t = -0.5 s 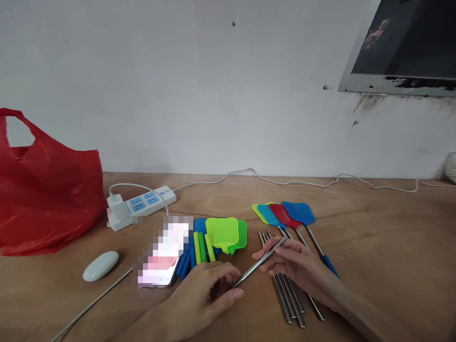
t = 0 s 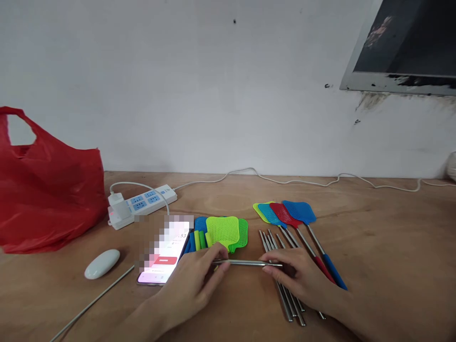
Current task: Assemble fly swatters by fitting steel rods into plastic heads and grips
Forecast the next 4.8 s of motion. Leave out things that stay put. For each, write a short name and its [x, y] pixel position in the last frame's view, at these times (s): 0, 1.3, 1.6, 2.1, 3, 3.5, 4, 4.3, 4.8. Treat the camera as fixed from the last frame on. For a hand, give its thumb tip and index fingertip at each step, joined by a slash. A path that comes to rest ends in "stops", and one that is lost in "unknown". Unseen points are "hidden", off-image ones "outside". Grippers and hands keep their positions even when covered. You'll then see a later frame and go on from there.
telescopic steel rod: [247, 263] [233, 262] [237, 268] [240, 280] [241, 289] [242, 291] [244, 284] [244, 279] [243, 274]
left hand: [227, 262]/[226, 266] [214, 267]/[209, 281] [224, 274]/[224, 282] [217, 286]/[213, 301] [239, 290]/[235, 306] [234, 293]/[230, 307] [226, 281]/[222, 299] [213, 281]/[209, 292] [213, 279]/[206, 295]
right hand: [264, 267]/[260, 266] [282, 252]/[281, 262] [262, 270]/[267, 279] [275, 278]/[280, 294] [263, 291]/[266, 303] [261, 296]/[261, 295] [272, 282]/[281, 297] [287, 280]/[282, 282] [296, 276]/[305, 290]

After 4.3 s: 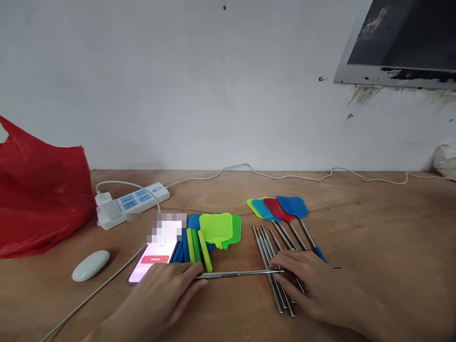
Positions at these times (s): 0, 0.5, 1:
right hand: [278, 274]/[273, 276] [287, 269]/[296, 282] [283, 270]/[285, 285]

